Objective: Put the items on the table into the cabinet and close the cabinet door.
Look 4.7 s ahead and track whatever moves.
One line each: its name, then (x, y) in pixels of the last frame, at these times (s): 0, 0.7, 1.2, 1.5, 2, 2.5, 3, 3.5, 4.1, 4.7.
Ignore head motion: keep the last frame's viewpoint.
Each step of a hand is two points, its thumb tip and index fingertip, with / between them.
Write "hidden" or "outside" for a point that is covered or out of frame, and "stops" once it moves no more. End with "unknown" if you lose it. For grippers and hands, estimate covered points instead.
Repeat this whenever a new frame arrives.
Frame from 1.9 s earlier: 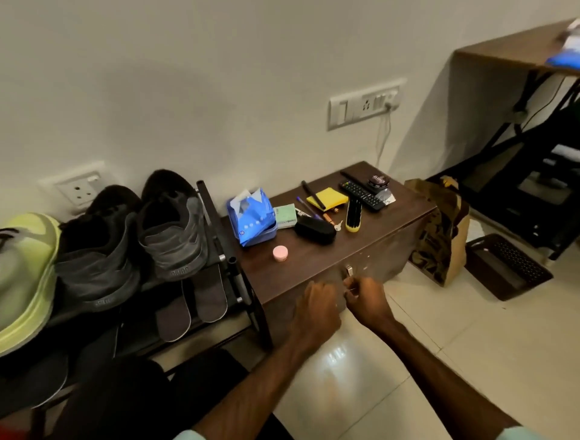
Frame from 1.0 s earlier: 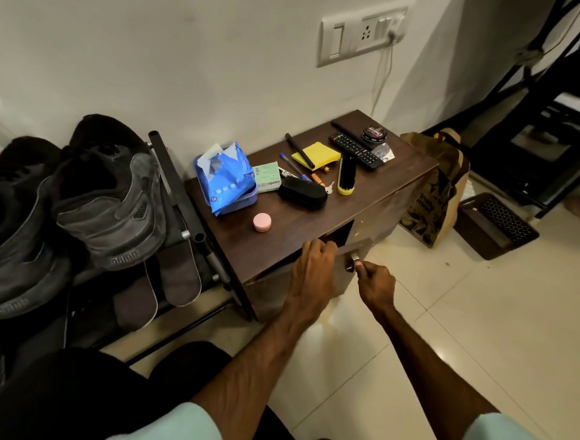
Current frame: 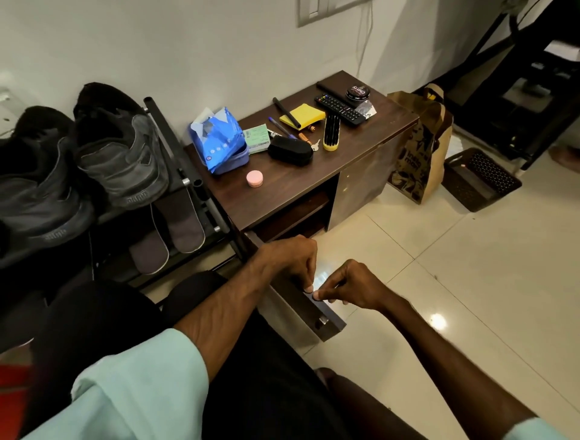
plain brown cabinet door: (367, 180) (367, 180) (367, 180) (373, 170) (398, 182) (432, 183) (443, 178) stops
left hand: (310, 287)/(310, 282) (310, 278)/(307, 275) (317, 228)/(319, 211) (318, 226)/(317, 208) (355, 227)/(357, 213) (360, 233)/(364, 220) (359, 227)/(364, 217) (349, 211)/(352, 197) (282, 183)/(286, 175) (265, 188)/(256, 167)
right hand: (315, 295)/(315, 292) (316, 272)/(314, 272) (333, 224)/(324, 202) (336, 223)/(325, 203) (380, 243)/(380, 232) (428, 226)/(440, 203) (406, 225)/(420, 199) (353, 197)/(357, 180) (296, 166)/(294, 153) (285, 176)/(278, 167)

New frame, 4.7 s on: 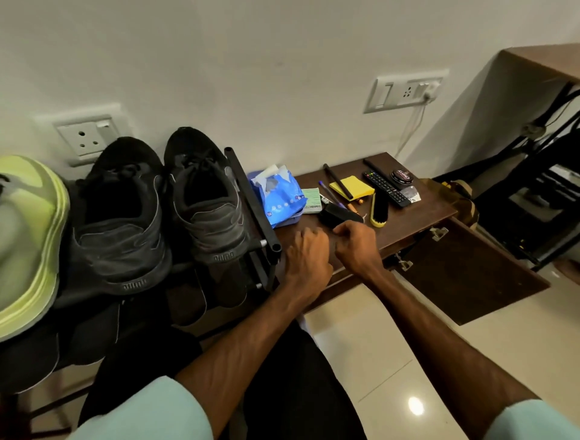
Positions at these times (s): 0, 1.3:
black oval case: (337, 216) (332, 246)
left hand: (326, 258)/(319, 235) (315, 254)/(310, 238)
right hand: (339, 247)/(334, 236) (335, 263)/(348, 243)

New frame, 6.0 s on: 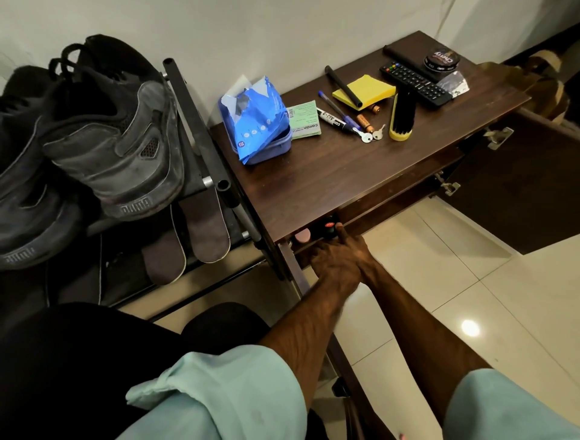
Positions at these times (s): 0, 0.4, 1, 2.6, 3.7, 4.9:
black and white marker: (333, 121) (333, 121) (333, 121) (332, 135) (354, 224) hidden
blue pen: (338, 110) (338, 110) (338, 110) (332, 98) (370, 219) hidden

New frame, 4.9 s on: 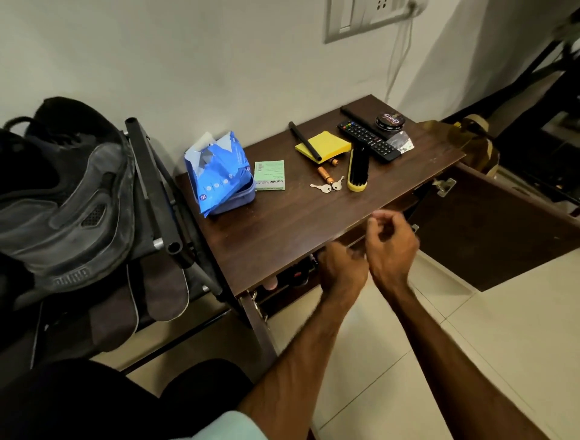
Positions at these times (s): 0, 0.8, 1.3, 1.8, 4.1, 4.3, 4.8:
yellow shoe brush with black bristles: (358, 169) (371, 181) (407, 229) (344, 256) hidden hidden (328, 253)
orange battery: (324, 174) (324, 174) (324, 174) (324, 174) (324, 174) (324, 174) (316, 187)
left hand: (354, 256)/(349, 257) (335, 192)/(325, 187) (371, 236)/(369, 238) (342, 284)/(339, 280) (350, 264)/(349, 254) (355, 244)/(355, 243) (304, 210)/(309, 208)
right hand: (374, 219)/(374, 212) (358, 200)/(372, 191) (403, 247)/(423, 241) (344, 272)/(351, 255) (364, 243)/(362, 238) (382, 225)/(384, 222) (318, 171)/(326, 177)

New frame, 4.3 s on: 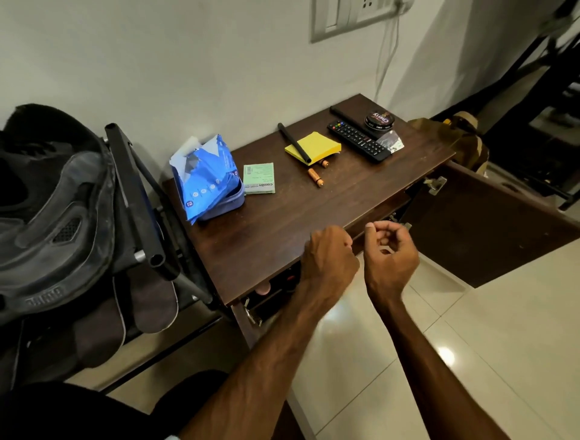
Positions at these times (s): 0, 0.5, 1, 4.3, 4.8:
orange battery: (315, 177) (306, 190) (295, 204) hidden hidden
left hand: (346, 248)/(347, 246) (294, 215)/(299, 213) (292, 190)/(292, 194) (371, 226)/(376, 230) (282, 204)/(289, 195)
right hand: (373, 227)/(375, 224) (308, 174)/(316, 179) (302, 197)/(296, 191) (380, 207)/(373, 206) (294, 161)/(305, 165)

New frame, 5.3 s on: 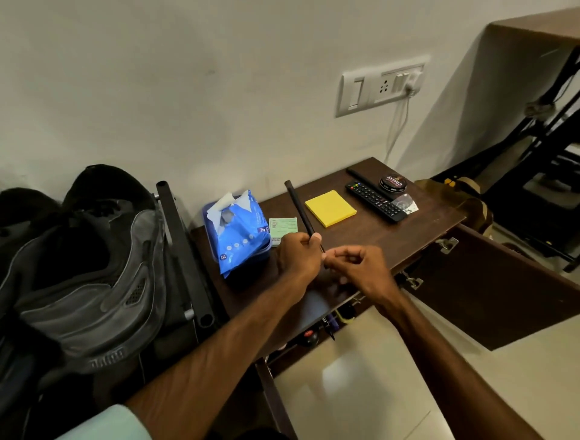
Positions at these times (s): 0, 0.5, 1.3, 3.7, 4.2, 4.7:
black rod: (304, 216) (310, 222) (329, 231) hidden hidden hidden
left hand: (318, 232)/(320, 250) (318, 232)/(317, 247) (339, 241)/(339, 254) unknown
right hand: (327, 258)/(324, 258) (373, 205)/(367, 200) (376, 186)/(388, 169) (400, 278)/(404, 269) (408, 273)/(406, 270) (389, 219)/(403, 213)

